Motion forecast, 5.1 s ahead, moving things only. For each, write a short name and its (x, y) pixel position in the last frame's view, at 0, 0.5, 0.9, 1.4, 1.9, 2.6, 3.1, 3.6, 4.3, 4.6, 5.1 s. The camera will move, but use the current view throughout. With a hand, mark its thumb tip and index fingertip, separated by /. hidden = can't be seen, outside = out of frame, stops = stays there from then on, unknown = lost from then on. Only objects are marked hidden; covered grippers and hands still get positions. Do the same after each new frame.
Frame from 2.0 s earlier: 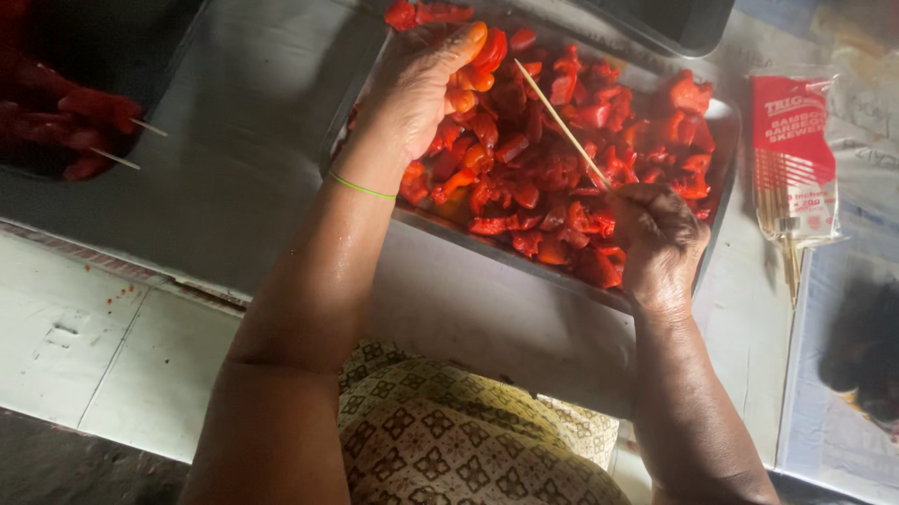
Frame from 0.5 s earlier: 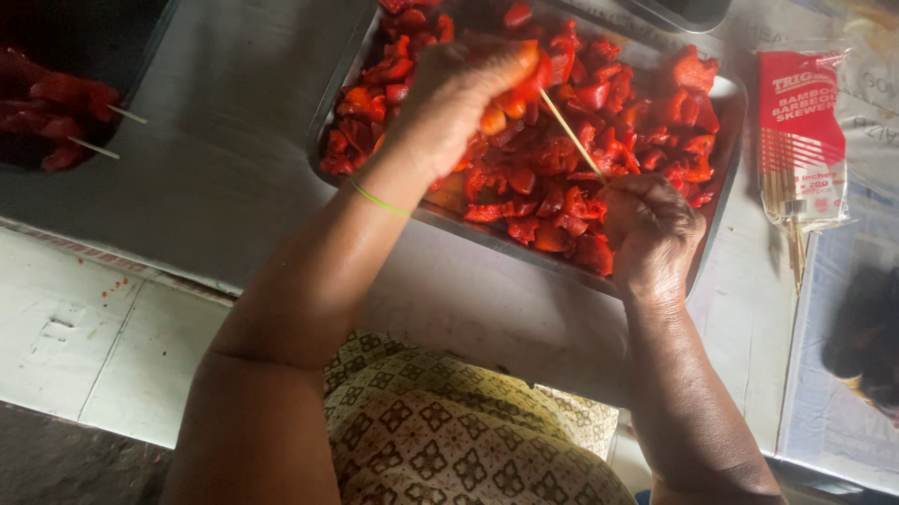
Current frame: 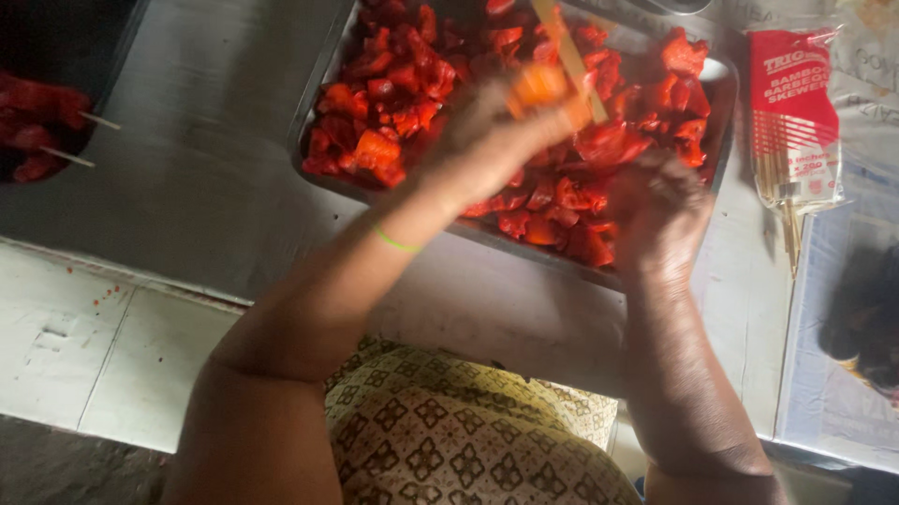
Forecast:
bamboo skewer: (580, 77) (744, 56) hidden hidden hidden hidden hidden hidden hidden hidden hidden
red marinated meat chunk: (607, 143) (731, 110) (751, 105) (772, 99) (773, 102) (775, 107) (767, 101) (768, 116) (768, 104) (766, 105) (802, 117)
left hand: (573, 109)/(572, 101) (386, 74)/(367, 41) (353, 140)/(350, 108) (471, 181)/(476, 173) (307, 59)/(314, 43) (369, 90)/(365, 74) (367, 24)/(403, 31) (339, 51)/(343, 43) (348, 107)/(367, 90) (342, 97)/(355, 73) (353, 118)/(358, 103)
right hand: (639, 174)/(638, 161) (717, 147)/(735, 152) (784, 142)/(771, 154) (772, 137)/(759, 147) (773, 137)/(762, 143) (778, 135)/(764, 134) (762, 143)/(762, 157) (762, 144)/(762, 156) (757, 146)/(761, 165) (761, 146)/(765, 171) (789, 152)/(787, 166)

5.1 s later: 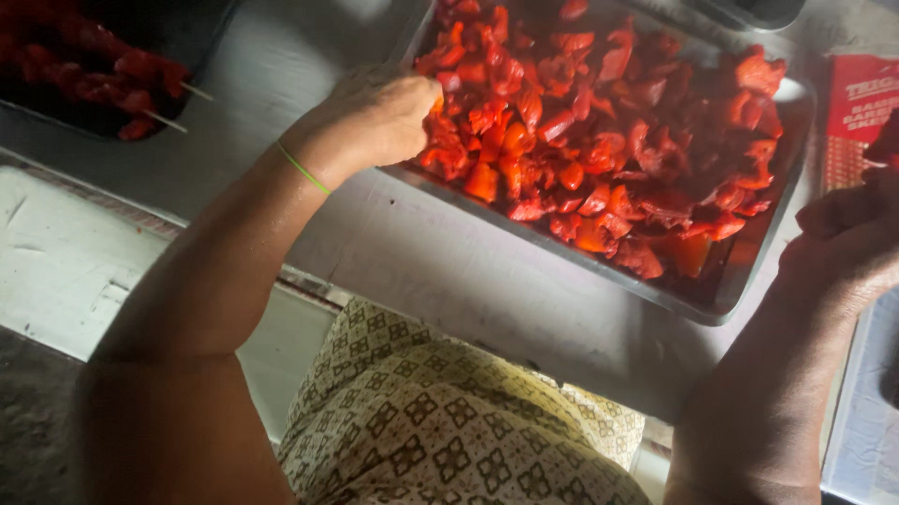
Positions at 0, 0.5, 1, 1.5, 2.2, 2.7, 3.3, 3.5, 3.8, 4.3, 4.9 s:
bamboo skewer: hidden hidden outside hidden hidden hidden hidden hidden hidden hidden (587, 118)
red marinated meat chunk: (885, 143) outside outside outside outside outside outside outside outside outside (637, 182)
red marinated meat chunk: hidden hidden hidden hidden hidden hidden hidden hidden hidden (520, 14) (503, 29)
left hand: (414, 120)/(420, 106) outside (501, 9)/outside (658, 153)/(686, 140) (525, 48)/(554, 53) (544, 87)/(556, 55) (600, 122)/(609, 106) (597, 139)/(612, 133) (605, 123)/(620, 115) outside outside
right hand: (867, 180)/(864, 194) outside outside outside outside outside outside outside outside outside (670, 202)/(669, 199)

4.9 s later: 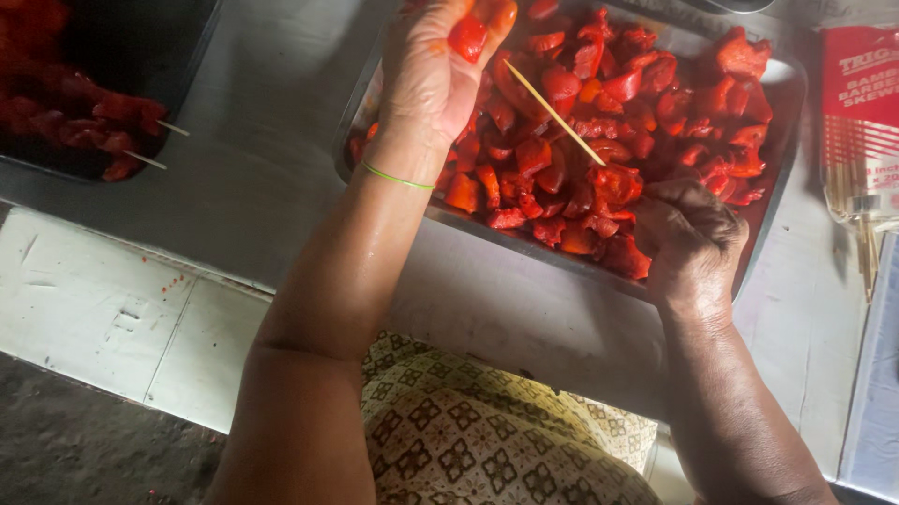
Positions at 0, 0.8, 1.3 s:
red marinated meat chunk: (468, 38) (493, 29) (523, 49)
left hand: outside (506, 5)/outside (521, 17)/outside
right hand: (648, 205)/(647, 201) (649, 206)/(637, 202) (632, 209)/(628, 208)

